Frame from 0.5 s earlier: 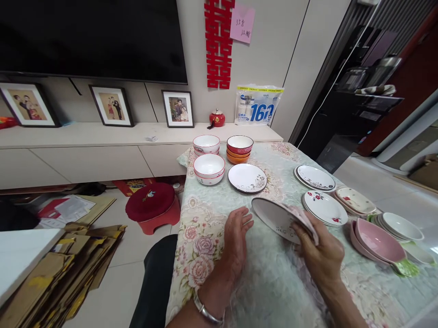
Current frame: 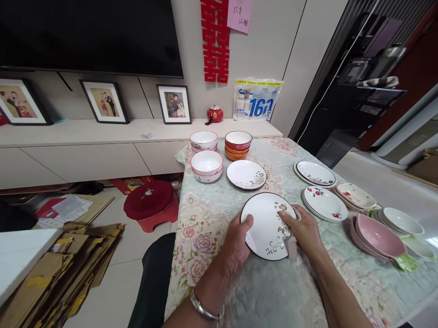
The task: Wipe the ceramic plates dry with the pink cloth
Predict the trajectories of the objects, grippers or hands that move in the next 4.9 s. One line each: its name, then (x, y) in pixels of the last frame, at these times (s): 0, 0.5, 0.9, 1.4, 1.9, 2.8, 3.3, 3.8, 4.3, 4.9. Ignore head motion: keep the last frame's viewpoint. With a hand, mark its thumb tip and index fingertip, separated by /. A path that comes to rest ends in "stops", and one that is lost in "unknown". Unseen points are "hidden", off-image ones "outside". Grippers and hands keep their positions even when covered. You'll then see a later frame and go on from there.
pink cloth: (292, 244) (276, 211) (266, 212) (273, 246) (265, 213) (262, 218) (276, 226) (280, 216) (269, 241) (259, 218)
left hand: (257, 216)/(256, 209) (250, 210)/(255, 208) (243, 209)/(251, 202) (244, 210)/(253, 204) (241, 208)/(253, 206) (243, 208)/(253, 207) (243, 209)/(252, 207) (245, 210)/(250, 204) stops
right hand: (279, 211)/(281, 210) (279, 214)/(279, 201) (265, 209)/(262, 201) (265, 247)/(256, 232) (250, 213)/(244, 204) (250, 215)/(247, 211) (274, 221)/(276, 220) (253, 203)/(254, 199) (268, 242)/(264, 243) (255, 208)/(252, 204)

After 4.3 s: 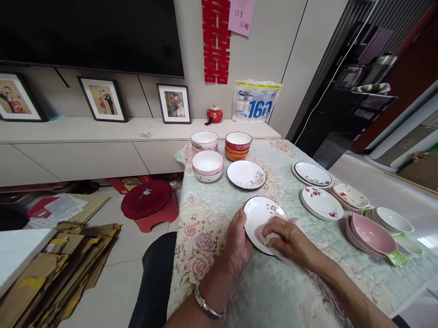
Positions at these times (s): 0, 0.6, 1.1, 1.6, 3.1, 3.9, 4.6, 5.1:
white floral plate with dark rim: (266, 226) (266, 224) (266, 224) (266, 223) (267, 223) (263, 220) (263, 224) (270, 210)
pink cloth: (269, 239) (259, 216) (261, 225) (279, 226) (286, 231) (287, 247) (313, 223) (313, 223)
left hand: (247, 209)/(255, 205) (250, 209)/(253, 202) (249, 209)/(250, 201) (251, 210)/(250, 201) (258, 217)/(250, 202) (252, 208)/(247, 198) (247, 204)/(247, 200) (268, 220)/(262, 209)
right hand: (268, 240)/(265, 240) (256, 207)/(253, 203) (256, 218)/(250, 217) (279, 215)/(280, 218) (283, 217)/(279, 218) (283, 235)/(278, 238) (279, 223)/(279, 229) (284, 215)/(279, 208)

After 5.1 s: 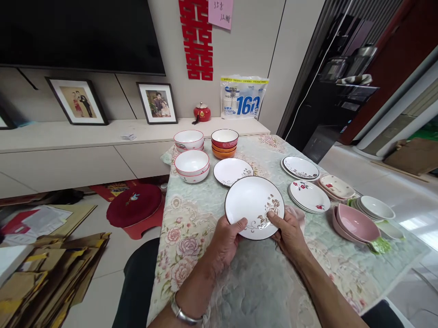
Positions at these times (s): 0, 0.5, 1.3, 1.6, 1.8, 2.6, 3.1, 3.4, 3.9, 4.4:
left hand: (251, 218)/(246, 207) (239, 210)/(236, 201) (236, 208)/(233, 202) (235, 208)/(233, 203) (235, 208)/(233, 203) (235, 208)/(232, 203) (234, 208)/(232, 204) (234, 208)/(231, 203) (236, 207)/(232, 202) (237, 221)/(236, 200)
right hand: (268, 212)/(264, 205) (267, 219)/(266, 222) (263, 224)/(260, 224) (262, 226)/(258, 224) (262, 225)/(258, 224) (260, 227)/(254, 222) (260, 227)/(254, 223) (261, 228)/(253, 226) (261, 227)/(255, 225) (262, 223)/(260, 222)

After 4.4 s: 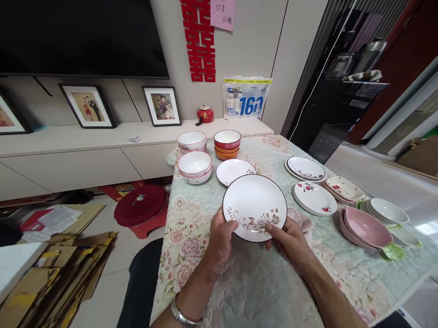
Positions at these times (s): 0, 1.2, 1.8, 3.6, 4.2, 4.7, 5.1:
white floral plate with dark rim: (255, 208) (252, 208) (297, 176) (305, 166) stops
left hand: (239, 224)/(239, 202) (242, 214)/(238, 201) (256, 222)/(255, 215) (254, 225)/(256, 217) stops
right hand: (265, 226)/(263, 224) (267, 222)/(262, 220) (300, 185)/(302, 186) unknown

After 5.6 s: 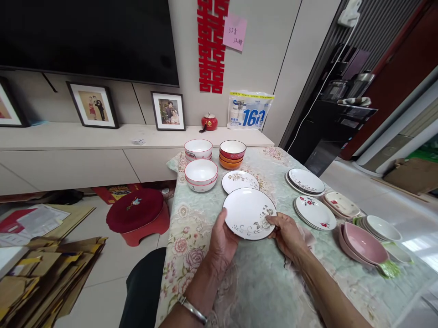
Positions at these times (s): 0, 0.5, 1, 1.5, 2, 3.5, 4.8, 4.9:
white floral plate with dark rim: (250, 213) (254, 230) (259, 238) stops
pink cloth: (305, 241) (290, 234) (277, 237) (257, 215) (260, 217) (259, 242) (244, 235) (244, 240)
left hand: (230, 210)/(236, 206) (246, 226)/(242, 215) (252, 236)/(248, 217) (250, 244)/(250, 217) (252, 245)/(250, 218) (239, 217)/(252, 219) (239, 217)/(250, 223) (239, 218)/(250, 225)
right hand: (265, 217)/(271, 222) (291, 244)/(287, 234) (282, 250)/(277, 238) (260, 218)/(257, 214) (263, 224)/(256, 218) (265, 252)/(258, 250) (242, 243)/(240, 238) (242, 250)/(239, 246)

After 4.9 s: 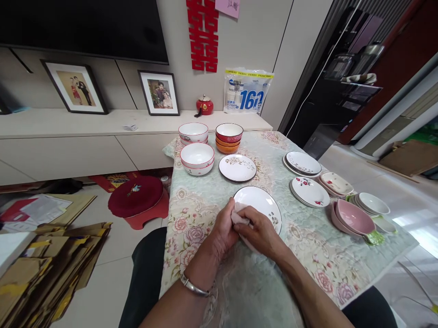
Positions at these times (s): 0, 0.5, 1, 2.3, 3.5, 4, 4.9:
white floral plate with dark rim: (257, 216) (261, 217) (257, 215) (258, 212) (261, 212) (259, 206) (255, 206)
pink cloth: (240, 216) (266, 238) (292, 231) (294, 228) (259, 255) stops
left hand: (236, 197)/(246, 203) (240, 198)/(251, 199) (232, 197)/(245, 198) (232, 197)/(243, 195) (234, 196)/(246, 194) (229, 196)/(243, 192) (229, 200)/(241, 195)
right hand: (239, 225)/(236, 223) (272, 248)/(268, 249) (290, 215)/(286, 214) (284, 218)/(285, 221) (292, 221)/(299, 235) (268, 224)/(269, 225) (257, 233)/(258, 230)

